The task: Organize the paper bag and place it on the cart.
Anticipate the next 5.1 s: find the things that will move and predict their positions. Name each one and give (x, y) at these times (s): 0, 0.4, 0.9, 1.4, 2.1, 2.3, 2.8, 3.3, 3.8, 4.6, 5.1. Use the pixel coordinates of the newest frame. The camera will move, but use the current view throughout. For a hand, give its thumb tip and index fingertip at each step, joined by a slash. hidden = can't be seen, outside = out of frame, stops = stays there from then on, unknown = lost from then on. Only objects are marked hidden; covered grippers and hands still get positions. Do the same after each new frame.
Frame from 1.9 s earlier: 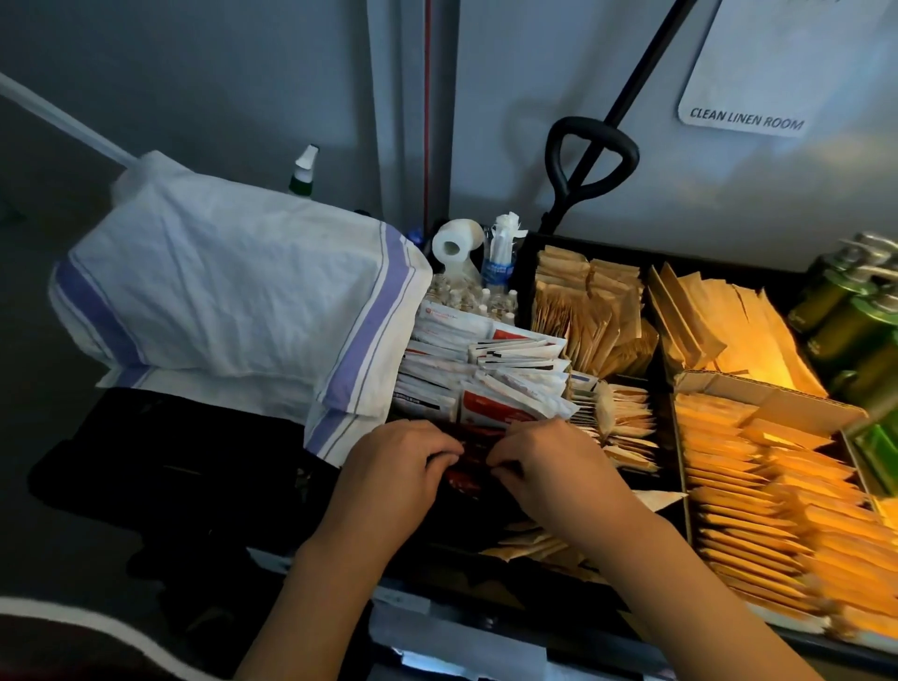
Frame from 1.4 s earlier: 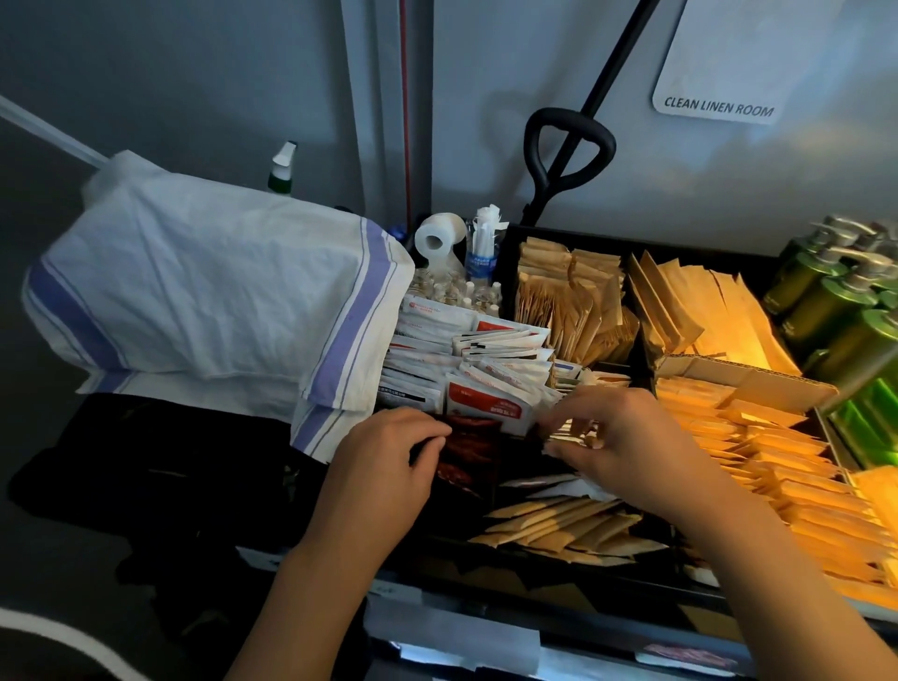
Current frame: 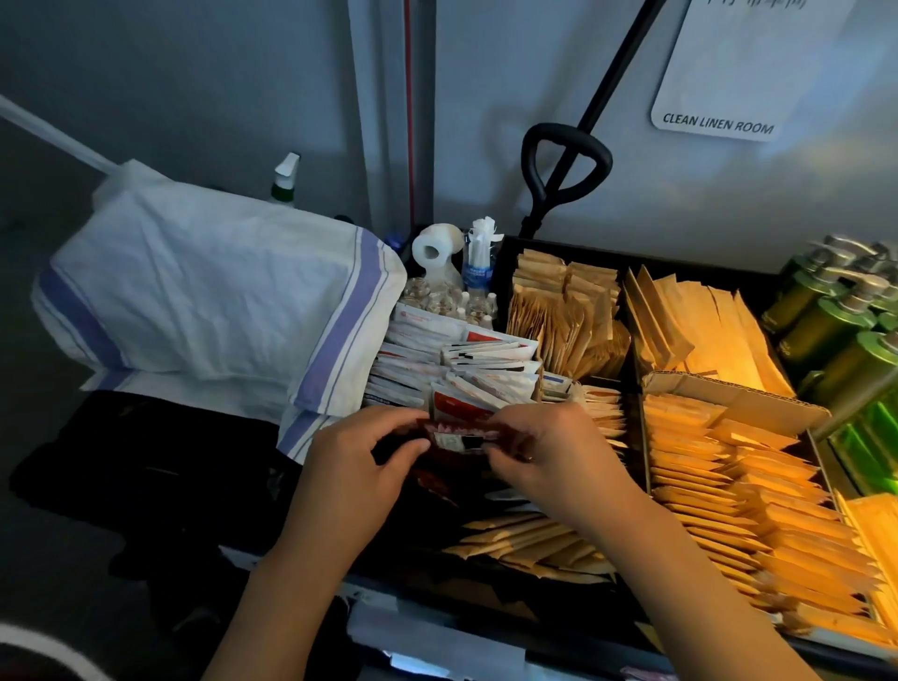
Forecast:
dark red sachet: (460, 438) (448, 450) (437, 459) (434, 467) hidden hidden hidden hidden hidden hidden hidden
white and red coffee sachet: (585, 496) (585, 496) (585, 496) (585, 496) (585, 496) (585, 496) (634, 483) (694, 451) (629, 427) (536, 387) (492, 364)
left hand: (424, 443)/(428, 412) (422, 451)/(432, 418) (418, 451)/(401, 479) (419, 451)/(401, 492) (443, 449)/(457, 440) (503, 464)/(517, 450) (580, 495)/(583, 451) (620, 442)/(622, 427) (568, 426)/(550, 355) (495, 393)/(503, 358) (454, 356)/(460, 343)
right hand: (487, 448)/(479, 441) (473, 454)/(463, 459) (463, 469)/(432, 457) (463, 479)/(436, 474) (583, 456)/(546, 440) (617, 493)/(577, 455) (633, 473)/(615, 464) (626, 445)/(634, 431) (602, 404)/(611, 415) (548, 398)/(549, 380) (516, 375)/(525, 366)

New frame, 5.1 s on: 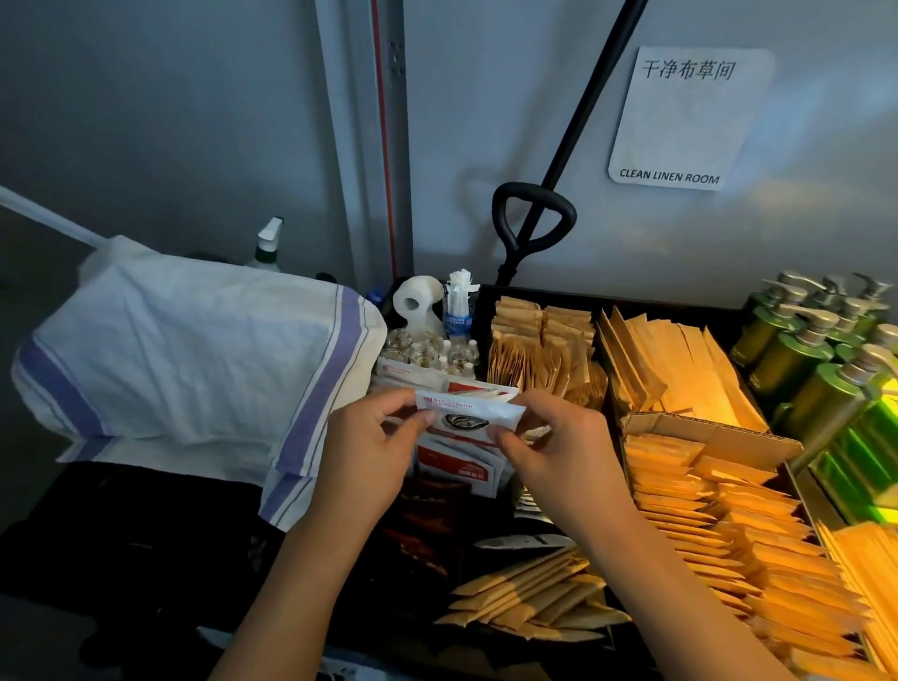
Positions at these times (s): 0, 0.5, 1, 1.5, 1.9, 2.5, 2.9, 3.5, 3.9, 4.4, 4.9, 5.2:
white and red coffee sachet: (467, 420) (489, 424) (466, 442) (466, 457) (471, 457) hidden hidden hidden hidden hidden hidden hidden
white and red coffee sachet: (525, 541) (525, 541) (525, 541) (525, 541) (525, 541) (531, 537) (551, 494) (526, 439) (521, 396) (512, 413) (484, 423) (461, 435)
left hand: (432, 410)/(438, 398) (460, 414)/(470, 403) (441, 437)/(448, 411) (433, 435)/(447, 446) (433, 447)/(445, 431) (515, 509)/(524, 489) (519, 491)/(521, 435) (484, 445)/(486, 434) (453, 423)/(454, 394) (446, 429)/(460, 393) (445, 427)/(452, 395) (430, 417)/(443, 393)
right hand: (493, 427)/(501, 417) (516, 438)/(521, 426) (500, 463)/(492, 459) (500, 470)/(473, 462) (525, 468)/(513, 443) (559, 541)/(533, 522) (578, 472)/(558, 460) (563, 471)/(558, 440) (558, 417)/(554, 394) (550, 422)/(545, 401) (512, 432)/(521, 433) (487, 437)/(496, 440)

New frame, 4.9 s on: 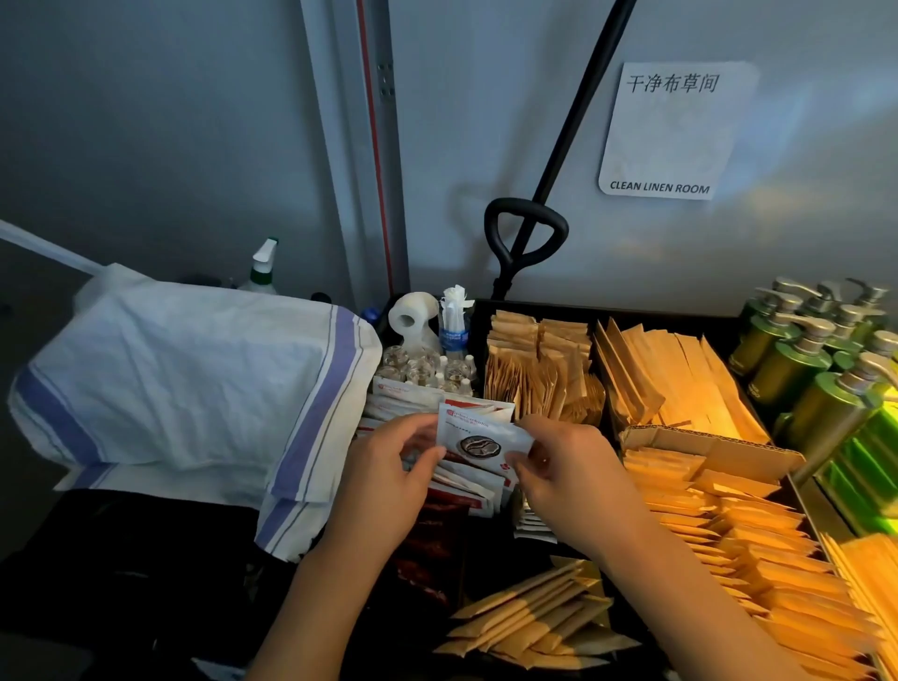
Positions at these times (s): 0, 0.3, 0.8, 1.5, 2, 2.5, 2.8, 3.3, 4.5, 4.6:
white and red coffee sachet: (480, 444) (456, 456) (464, 457) (469, 464) (468, 470) (479, 466) (494, 472) hidden hidden hidden
bundle of long brown paper packets: (516, 605) (516, 605) (516, 605) (516, 605) (516, 605) (516, 605) (516, 605) (534, 596) (528, 575) (531, 567)
left hand: (441, 448)/(447, 416) (426, 438)/(438, 414) (427, 445)/(438, 437) (431, 447)/(442, 441) (442, 452)/(453, 444) (455, 463)/(466, 455) (473, 478)/(487, 466) (541, 614)/(535, 578) (509, 597)/(522, 571) (511, 586)/(528, 557)
right hand: (509, 452)/(517, 453) (484, 457)/(493, 461) (479, 467)/(467, 447) (493, 472)/(482, 466) (486, 480)/(477, 472) (500, 483)/(490, 477) (543, 516)/(526, 504) (548, 614)/(510, 579) (564, 578)/(545, 567) (570, 571)/(548, 557)

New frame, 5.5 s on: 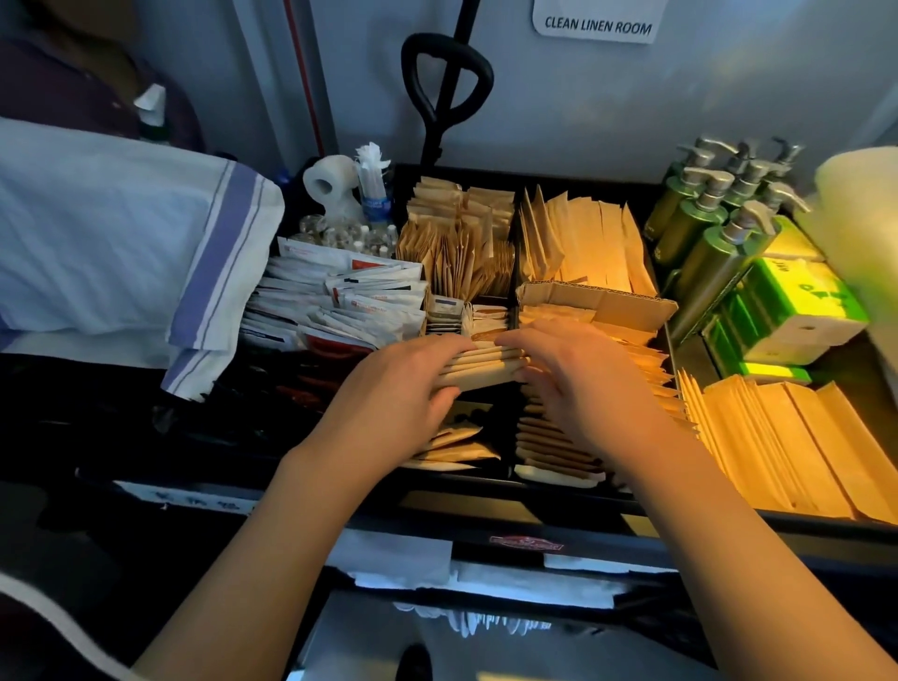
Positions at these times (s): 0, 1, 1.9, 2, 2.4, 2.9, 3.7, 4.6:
bundle of long brown paper packets: (480, 365) (785, 411) (733, 442) (732, 445) (722, 457) (722, 426) (709, 435) (709, 435)
small stack of brown paper packets: (452, 442) (452, 442) (452, 442) (452, 442) (452, 442) (452, 442) (430, 441) (417, 432)
left hand: (461, 386)/(476, 336) (739, 387)/(783, 361) (741, 429)/(773, 413) (742, 433)/(773, 420) (735, 435)/(760, 429) (675, 387)/(697, 372) (419, 423)/(424, 394) (419, 434)/(416, 421)
right hand: (519, 373)/(494, 336) (808, 440)/(807, 394) (741, 446)/(756, 427) (751, 447)/(749, 435) (746, 450)/(736, 437) (700, 393)/(690, 375) (447, 445)/(424, 407) (429, 437)/(409, 428)

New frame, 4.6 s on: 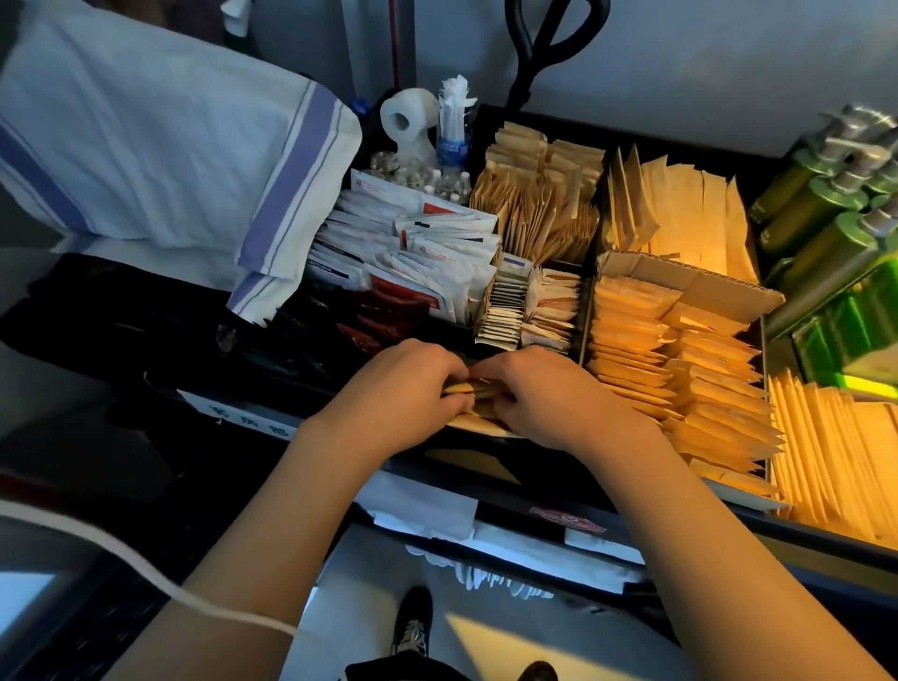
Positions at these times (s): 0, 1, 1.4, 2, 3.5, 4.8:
small stack of brown paper packets: (473, 390) (498, 375) (517, 364) (665, 343) (656, 348) (609, 339)
left hand: (476, 393)/(473, 379) (480, 391)/(496, 368) (496, 371)/(517, 346) (656, 351)/(683, 308) (646, 338)/(666, 324) (588, 325)/(609, 327)
right hand: (485, 397)/(465, 386) (498, 388)/(496, 361) (538, 377)/(523, 348) (716, 363)/(712, 318) (741, 378)/(723, 355) (654, 347)/(636, 331)

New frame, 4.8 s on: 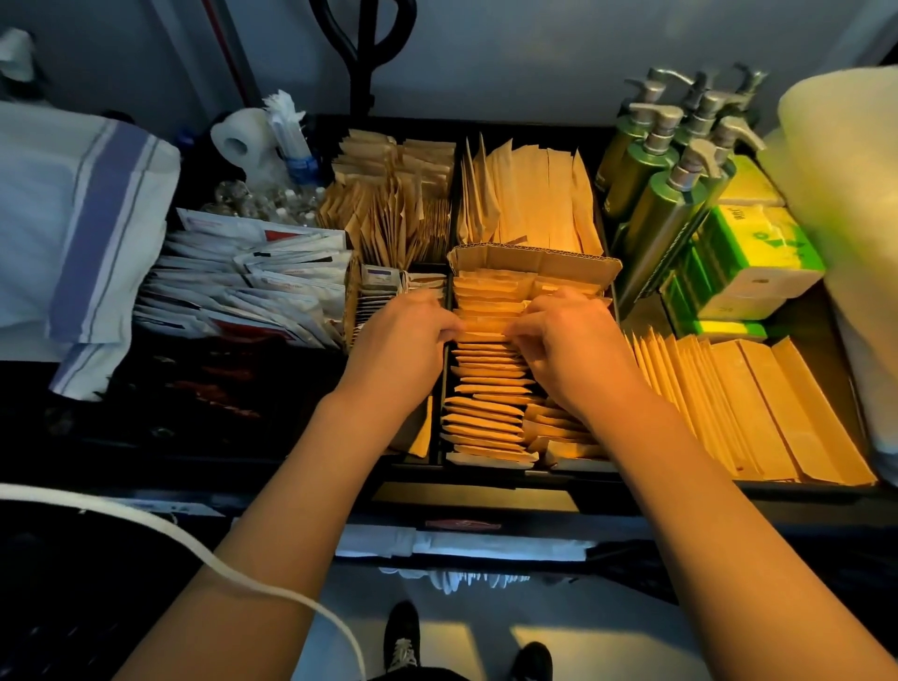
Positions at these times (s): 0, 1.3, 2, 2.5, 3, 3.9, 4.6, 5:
small brown paper packet: (414, 438) (403, 449) (429, 360) (500, 331) (508, 331) (494, 329) (500, 303) (499, 324)
small brown paper packet: hidden (372, 412) (449, 313) (601, 320) (590, 341) (568, 353) hidden hidden
left hand: (447, 326)/(469, 323) (354, 468)/(360, 442) (367, 353)/(385, 336) (484, 322)/(500, 303) (497, 319)/(528, 296) (472, 322)/(509, 292) (461, 305)/(474, 283) (465, 308)/(476, 285)
right hand: (513, 335)/(496, 322) (382, 419)/(361, 381) (462, 302)/(466, 279) (620, 310)/(627, 292) (604, 354)/(607, 344) (597, 351)/(588, 339) (540, 309)/(531, 287) (538, 329)/(515, 314)

